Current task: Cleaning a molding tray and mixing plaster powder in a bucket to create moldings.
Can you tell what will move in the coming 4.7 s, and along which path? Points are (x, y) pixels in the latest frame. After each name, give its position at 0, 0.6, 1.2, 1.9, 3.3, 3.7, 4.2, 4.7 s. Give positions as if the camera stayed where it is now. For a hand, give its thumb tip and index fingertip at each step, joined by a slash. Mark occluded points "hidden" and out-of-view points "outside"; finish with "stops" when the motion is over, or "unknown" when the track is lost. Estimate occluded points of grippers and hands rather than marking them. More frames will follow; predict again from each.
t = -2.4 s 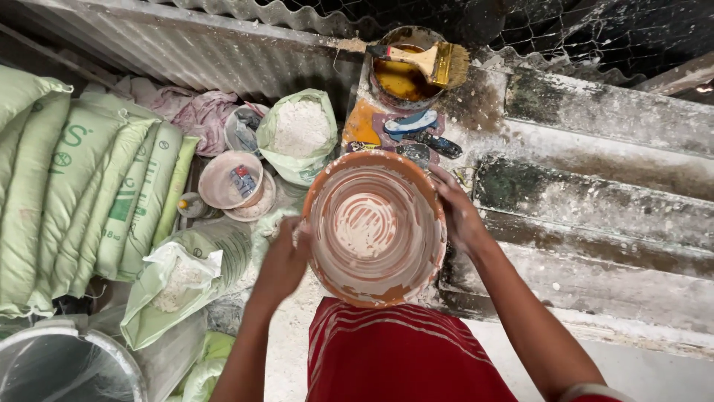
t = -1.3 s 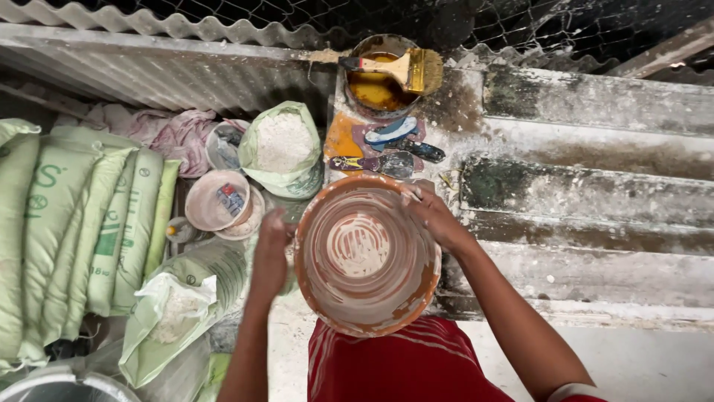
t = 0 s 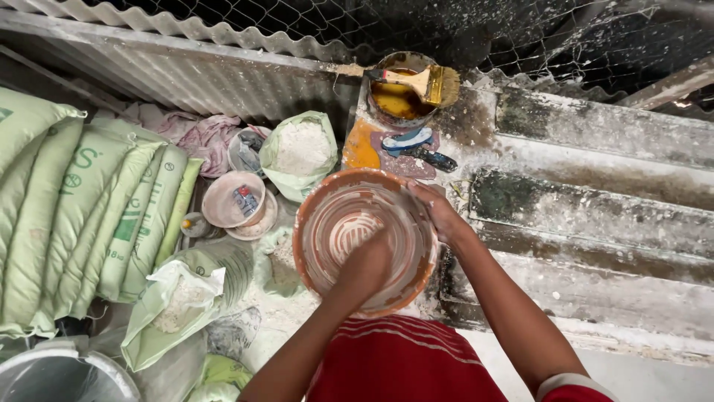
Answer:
orange plastic bucket: (365, 242) (364, 250) (367, 251) (361, 233) (388, 259) (378, 253) (377, 261) (368, 262)
metal scraper with purple handle: hidden hidden hidden hidden hidden hidden (368, 287) (397, 284)
left hand: (381, 251)/(383, 220) (365, 246)/(370, 228) (365, 259)/(378, 235) (375, 247)/(387, 218) (392, 243)/(396, 218) (411, 257)/(411, 239) (405, 260)/(407, 257) (409, 254)/(409, 239)
right hand: (412, 184)/(396, 188) (402, 184)/(391, 183) (403, 184)/(390, 186) (426, 200)/(411, 194) (447, 199)/(417, 200) (429, 192)/(412, 191) (407, 187)/(388, 190) (418, 172)/(383, 191)

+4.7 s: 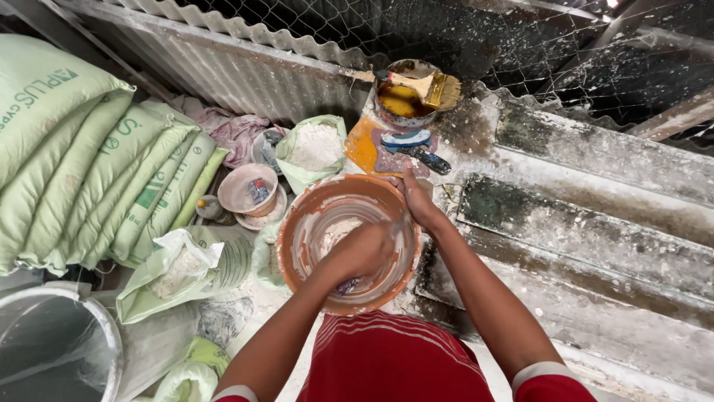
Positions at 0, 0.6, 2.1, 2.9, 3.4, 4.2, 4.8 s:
orange plastic bucket: (349, 243) (357, 251) (361, 252) (361, 256) (354, 254) (363, 255) (370, 252)
metal scraper with purple handle: (368, 264) (360, 224) hidden (373, 269) (362, 238) (364, 266) (375, 268)
left hand: (382, 233)/(387, 222) (376, 232)/(387, 224) (385, 277)/(396, 271) (390, 271)/(395, 268) (386, 240)/(385, 243) (388, 265)/(394, 267) (397, 272)/(403, 273)
right hand: (409, 165)/(376, 180) (420, 203)/(401, 204) (434, 252)/(426, 237) (433, 251)/(426, 235) (424, 245)/(420, 232) (440, 252)/(433, 238) (443, 234)/(431, 224)

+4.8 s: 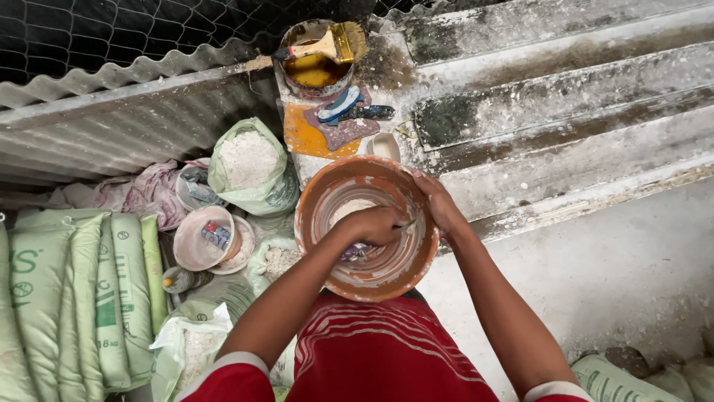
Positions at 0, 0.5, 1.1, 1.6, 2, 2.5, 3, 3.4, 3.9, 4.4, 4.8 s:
orange plastic bucket: (366, 228) (363, 227) (367, 229) (367, 224) (370, 224) (369, 228) (364, 232) (362, 246) (353, 237) (350, 249) (353, 255)
metal scraper with purple handle: (377, 238) (374, 229) (368, 221) (374, 248) (397, 234) (370, 199) (390, 227) (365, 234) (387, 241) (354, 224) (351, 241)
left hand: (397, 229)/(401, 227) (389, 222)/(386, 222) (390, 217)/(393, 215) (381, 197)/(383, 196) (401, 224)/(410, 220) (388, 196)/(389, 203) (393, 216)/(400, 208) (378, 202)/(380, 195) (395, 231)/(391, 236) (362, 215)/(369, 203) (361, 234)/(362, 222)
right hand: (417, 172)/(399, 171) (436, 201)/(421, 194) (427, 184)/(409, 175) (424, 176)/(408, 174) (420, 171)/(403, 168) (417, 173)/(400, 170) (422, 186)/(406, 184) (432, 191)/(417, 183) (426, 178)/(396, 180) (427, 209)/(404, 203) (396, 205)/(391, 191)

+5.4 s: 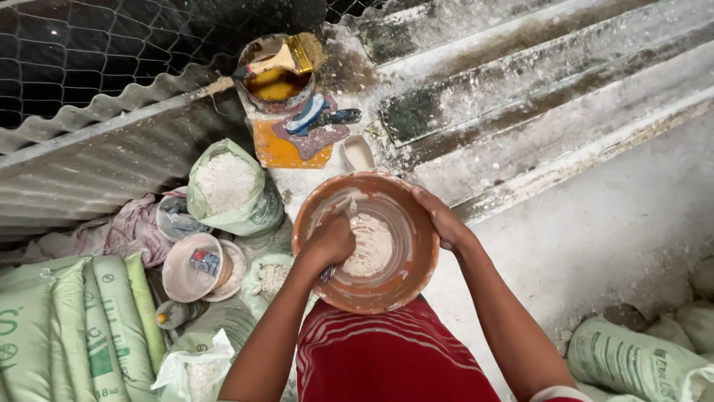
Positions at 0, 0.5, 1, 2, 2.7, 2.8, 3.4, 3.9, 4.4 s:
orange plastic bucket: (365, 242) (353, 242) (349, 238) (358, 244) (356, 246) (355, 246) (354, 248) (351, 247) (364, 255)
metal scraper with purple handle: (338, 238) (336, 221) (362, 240) (384, 220) (363, 230) (359, 221) (362, 211) (365, 203) (311, 243)
left hand: (344, 234)/(344, 223) (352, 214)/(354, 217) (368, 226)/(374, 229) (388, 223)/(384, 206) (371, 224)/(375, 204) (371, 213)/(371, 204) (398, 208)/(390, 190) (374, 209)/(370, 185) (307, 247)/(309, 231)
right hand: (412, 189)/(398, 184) (406, 190)/(390, 185) (396, 184)/(382, 183) (429, 177)/(398, 188) (428, 179)/(391, 187) (427, 181)/(391, 187) (427, 185)/(392, 192) (421, 187)/(391, 194) (413, 225)/(422, 203)

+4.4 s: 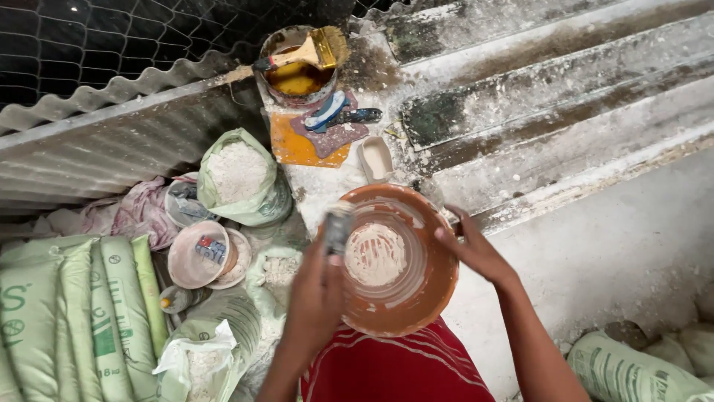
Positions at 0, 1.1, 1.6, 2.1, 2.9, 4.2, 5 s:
orange plastic bucket: (386, 260) (385, 253) (390, 256) (396, 246) (395, 250) (375, 254) (374, 266)
metal scraper with purple handle: (335, 248) (381, 247) (376, 251) (417, 253) (378, 240) (395, 253) (384, 266)
left hand: (332, 252)/(333, 234) (401, 228)/(406, 220) (387, 234)/(391, 218) (422, 241)/(427, 218) (379, 222)/(382, 219) (398, 233)/(399, 226) (394, 247)/(390, 244)
right hand: (438, 232)/(448, 207) (432, 195)/(412, 190) (434, 196)/(416, 190) (450, 191)/(427, 184) (450, 195)/(425, 187) (446, 196)/(441, 194) (406, 194)/(387, 192)

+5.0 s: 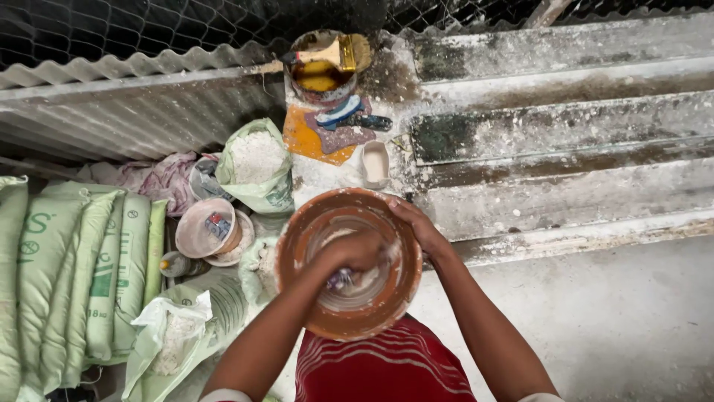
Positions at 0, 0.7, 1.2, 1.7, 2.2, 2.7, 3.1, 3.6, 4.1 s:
orange plastic bucket: (348, 264) (364, 252) (371, 265) (372, 270) (367, 275) (367, 272) (387, 266) (363, 247) (347, 242)
metal scraper with purple handle: (359, 268) (372, 218) (398, 277) (393, 265) (381, 265) (368, 265) (357, 265) (353, 260) (364, 294)
left hand: (372, 251)/(370, 248) (368, 232)/(370, 225) (399, 273)/(415, 260) (392, 291)/(411, 283) (387, 271)/(386, 270) (387, 282)/(382, 283) (369, 254)/(372, 247) (360, 239)/(359, 236) (395, 250)/(386, 230)
right hand: (393, 201)/(377, 197) (419, 202)/(402, 194) (422, 208)/(409, 199) (416, 217)/(405, 207) (399, 217)/(386, 209) (399, 213)/(389, 208) (447, 215)/(444, 204) (406, 206)/(396, 193) (377, 245)/(357, 190)

